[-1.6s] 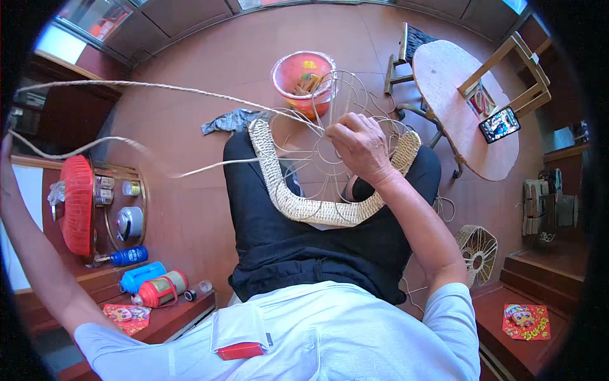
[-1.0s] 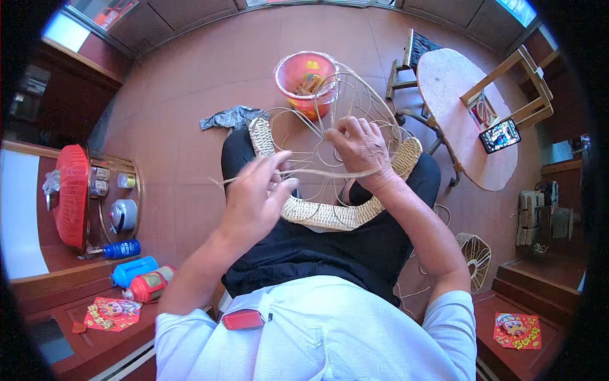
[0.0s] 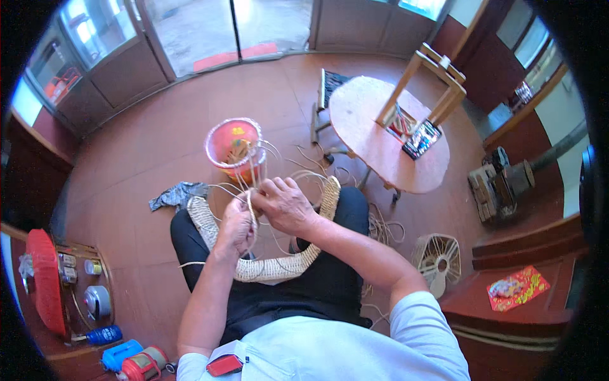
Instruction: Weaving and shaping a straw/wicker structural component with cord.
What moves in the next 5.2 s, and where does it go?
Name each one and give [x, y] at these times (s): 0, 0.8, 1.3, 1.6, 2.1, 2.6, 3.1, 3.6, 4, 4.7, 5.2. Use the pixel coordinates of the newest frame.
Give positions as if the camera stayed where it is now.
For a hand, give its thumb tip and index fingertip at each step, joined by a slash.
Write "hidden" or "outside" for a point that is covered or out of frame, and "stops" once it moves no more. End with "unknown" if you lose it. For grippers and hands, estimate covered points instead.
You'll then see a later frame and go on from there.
long straw weaving cord: [251, 208] [248, 217] [240, 225] [219, 234] [153, 237] [139, 247] [209, 190] [223, 187] [234, 192] [246, 224] [156, 259]
left hand: [257, 207]/[257, 193] [242, 218]/[243, 219] [230, 244]/[233, 244] [192, 256]/[198, 260] [41, 275]/[43, 270] unknown

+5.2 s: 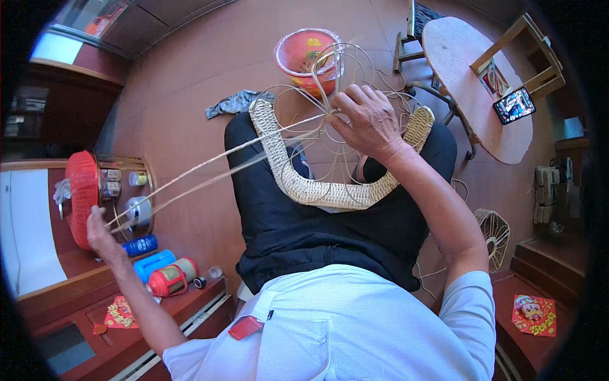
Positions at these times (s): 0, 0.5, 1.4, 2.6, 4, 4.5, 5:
long straw weaving cord: [205, 167] [182, 144] [300, 92] [310, 97] [210, 155] [152, 145] [303, 92]
left hand: [95, 210]/[100, 206] [103, 139]/[101, 132] [311, 95]/[313, 92] [331, 120]/[317, 93] [101, 188]/[107, 188] [36, 180]/[39, 178] [310, 103]/[306, 94]

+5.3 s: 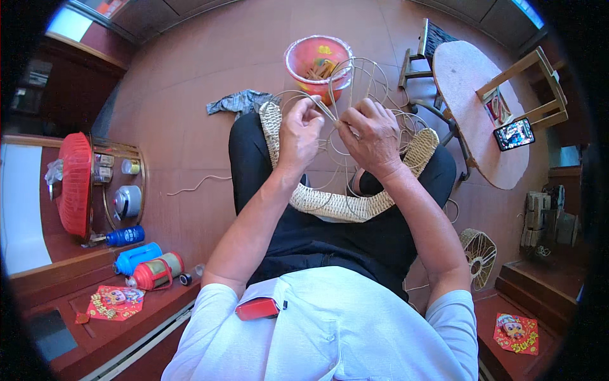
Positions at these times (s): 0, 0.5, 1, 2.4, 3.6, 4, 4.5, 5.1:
wire basket frame with woven straw rim: [344, 152] [345, 154] [346, 155] [343, 151] [343, 136] [346, 134] [353, 134] [365, 134]
long straw weaving cord: [319, 105] [316, 107] [321, 110] [231, 140] [321, 90] [321, 79] [340, 85] [365, 137]
left hand: [318, 118]/[319, 104] [337, 126]/[335, 122] [344, 138]/[335, 137] [169, 157]/[187, 157] [299, 139]/[300, 126] [325, 145]/[330, 132] [362, 145]/[363, 122] [365, 141]/[356, 144]
right hand: [340, 124]/[348, 122] [340, 123]/[349, 123] [342, 124]/[349, 122] [340, 125]/[343, 120] [362, 131]/[365, 127] [370, 132]/[370, 121] [377, 134]/[376, 120] [384, 132]/[387, 124]

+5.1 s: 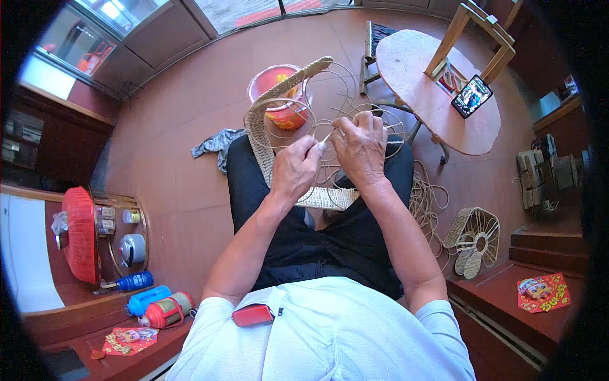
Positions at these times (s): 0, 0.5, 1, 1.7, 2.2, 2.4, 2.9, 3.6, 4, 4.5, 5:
wire basket frame with woven straw rim: [322, 141] [314, 140] [314, 139] [315, 140] [313, 139] [312, 139] [312, 139] [313, 140] [312, 138] stops
long straw weaving cord: [322, 143] [208, 144] [168, 132] [268, 130] [253, 159] [211, 166] [226, 161] [277, 117] [298, 127] [221, 158] [167, 166]
left hand: [321, 146]/[315, 151] [107, 178]/[122, 187] [104, 142]/[103, 136] [312, 138]/[311, 116] [188, 168]/[190, 163] [122, 188]/[124, 187] [175, 161]/[176, 146] [323, 146]/[311, 111] [309, 154]/[310, 143] [122, 176]/[125, 172] [78, 162]/[75, 159]
right hand: [339, 134]/[339, 126] [326, 126]/[334, 123] [328, 121]/[334, 120] [333, 133]/[333, 127] [325, 130]/[333, 128] [324, 128]/[331, 128] [322, 123]/[329, 122] [335, 134]/[330, 126] [325, 132]/[330, 126] [324, 131]/[329, 130] [326, 126]/[331, 126]

